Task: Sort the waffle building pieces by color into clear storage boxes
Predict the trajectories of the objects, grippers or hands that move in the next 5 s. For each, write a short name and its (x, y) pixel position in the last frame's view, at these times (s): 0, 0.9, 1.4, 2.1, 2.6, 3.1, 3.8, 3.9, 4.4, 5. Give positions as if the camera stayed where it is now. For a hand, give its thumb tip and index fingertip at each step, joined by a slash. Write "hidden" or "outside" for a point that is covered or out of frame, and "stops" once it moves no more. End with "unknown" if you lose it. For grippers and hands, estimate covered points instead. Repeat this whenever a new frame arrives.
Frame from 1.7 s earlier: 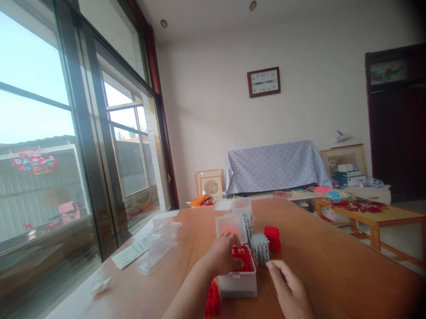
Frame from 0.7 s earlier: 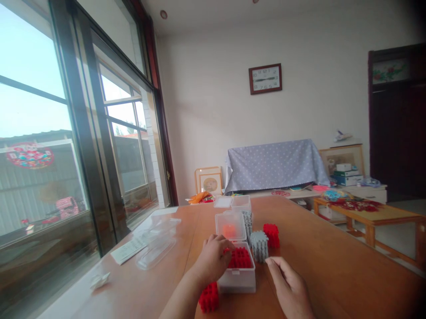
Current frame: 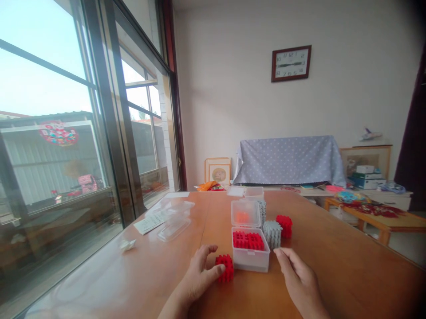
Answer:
red waffle piece: (224, 261) (223, 255) (231, 255) (243, 254) (242, 256) (242, 256) (242, 256) (242, 256) hidden hidden
red waffle piece: hidden hidden (222, 261) (222, 261) (223, 261) (223, 256) (244, 239) (240, 241) (240, 251) hidden
left hand: (222, 266)/(217, 250) (222, 265)/(218, 250) (232, 268)/(227, 241) (221, 270)/(223, 258) (221, 277)/(223, 258) (219, 271)/(220, 246) (213, 254)/(213, 241) (213, 255)/(215, 243) (217, 268)/(222, 255) (218, 275)/(221, 257)
right hand: (278, 255)/(276, 259) (244, 260)/(240, 259) unknown

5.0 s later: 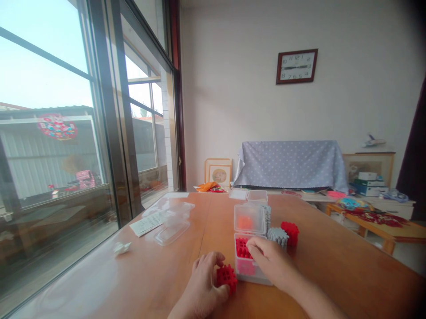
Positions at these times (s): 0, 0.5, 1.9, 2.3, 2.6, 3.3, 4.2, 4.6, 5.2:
red waffle piece: (226, 274) (239, 264) (246, 263) (246, 264) hidden hidden hidden hidden hidden
red waffle piece: hidden hidden (225, 275) (225, 275) (225, 275) (228, 268) (262, 250) stops
left hand: (221, 289)/(224, 267) (230, 280)/(235, 252) (226, 296)/(229, 267) (224, 295)/(228, 266) (223, 295)/(227, 269) (227, 283)/(229, 261) (219, 260)/(218, 251) (221, 263)/(222, 257) (231, 255)/(237, 248)
right hand: (251, 245)/(252, 257) (240, 252)/(235, 254) (250, 250)/(243, 254) (249, 250)/(241, 252) (250, 245)/(244, 247) (253, 253)/(245, 248) (271, 247)/(268, 250) (274, 255)/(267, 256) (271, 255)/(265, 258)

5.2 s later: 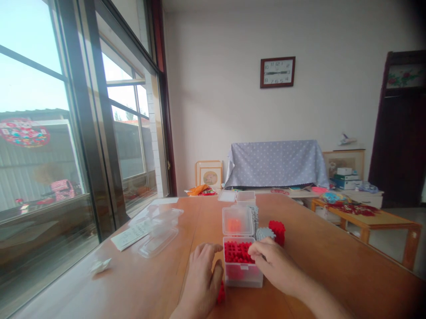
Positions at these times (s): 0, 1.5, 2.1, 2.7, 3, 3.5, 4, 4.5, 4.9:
red waffle piece: (249, 256) (245, 254) (249, 256) (246, 255) (246, 255) (240, 256) hidden hidden hidden
red waffle piece: (220, 289) (220, 289) (220, 289) (220, 289) (220, 289) (220, 289) (220, 289) (220, 289) (212, 292)
left hand: (218, 263)/(224, 255) (236, 273)/(237, 266) (236, 273)/(236, 267) (236, 274)/(238, 266) (235, 274)/(238, 265) (231, 274)/(236, 263) (221, 270)/(228, 258) (206, 309)/(213, 281) (203, 306)/(209, 280)
right hand: (258, 258)/(253, 261) (255, 261)/(251, 266) (258, 251)/(252, 256) (258, 257)/(253, 264) (256, 256)/(252, 264) (249, 255)/(245, 260) (251, 249)/(247, 253) (257, 261)/(254, 265) (252, 266)/(250, 271)

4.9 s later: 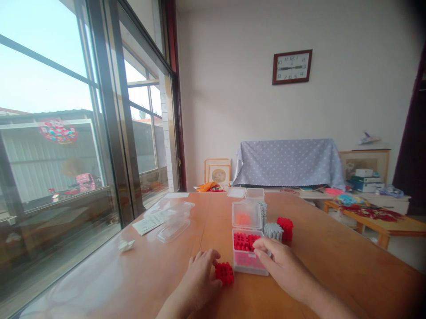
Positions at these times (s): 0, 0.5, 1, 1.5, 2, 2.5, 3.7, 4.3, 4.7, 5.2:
red waffle piece: (224, 269) (250, 264) (258, 242) (255, 243) (255, 244) hidden hidden hidden hidden hidden
red waffle piece: hidden hidden (227, 270) (227, 270) (227, 270) (224, 269) (257, 241) (255, 245) stops
left hand: (214, 283)/(220, 263) (237, 278)/(247, 255) (222, 252)/(222, 242) (220, 254)/(221, 249) (220, 258)/(223, 254) (222, 282)/(226, 257) (220, 252)/(219, 242) (221, 256)/(222, 251) (223, 258)/(224, 254) (223, 261)/(225, 255)
right hand: (259, 252)/(257, 256) (248, 250)/(245, 259) (262, 235)/(259, 238) (263, 244)/(260, 248) (263, 246)/(259, 252) (263, 244)/(257, 246) (264, 234)/(262, 239) (263, 243)/(258, 244) (264, 245)/(259, 246) (266, 250)/(258, 248)

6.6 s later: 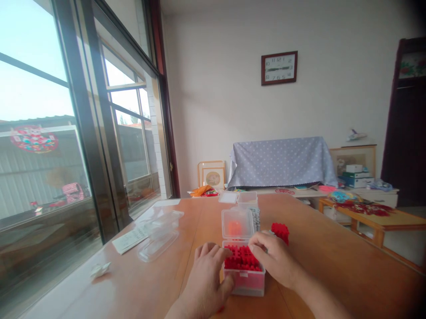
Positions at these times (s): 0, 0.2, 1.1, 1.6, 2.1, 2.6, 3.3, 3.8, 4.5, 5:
red waffle piece: (215, 300) (215, 300) (215, 300) (215, 300) (215, 300) (215, 300) (210, 290) (237, 251) (245, 257) (245, 258)
left hand: (228, 275)/(235, 262) (235, 282)/(239, 269) (245, 283)/(242, 274) (245, 283)/(242, 274) (243, 286)/(241, 268) (211, 306)/(213, 292) (206, 289)/(202, 288) (234, 250)/(236, 250) (242, 260)/(248, 257) (237, 260)/(246, 259)
right hand: (253, 246)/(255, 255) (252, 249)/(254, 260) (257, 262)/(257, 267) (255, 263)/(254, 270) (256, 255)/(257, 265) (259, 250)/(258, 255) (260, 248)/(259, 254) (263, 242)/(263, 250) unknown

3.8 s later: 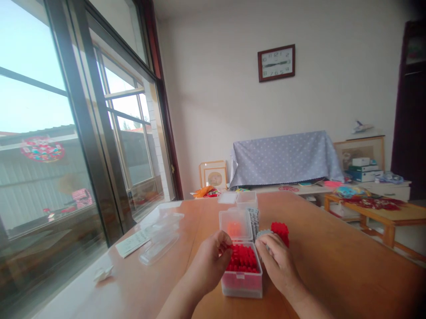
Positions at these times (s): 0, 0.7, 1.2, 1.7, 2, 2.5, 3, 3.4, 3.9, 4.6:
red waffle piece: (231, 253) (240, 259) (240, 260) hidden hidden hidden hidden hidden hidden hidden
left hand: (229, 252)/(230, 251) (237, 261)/(244, 258) (233, 262)/(242, 261) (233, 267)/(242, 269) (235, 264)/(242, 270) (234, 262)/(243, 268) (233, 264)/(242, 268) (235, 264)/(244, 271) (233, 264)/(241, 266) (216, 260)/(224, 260)

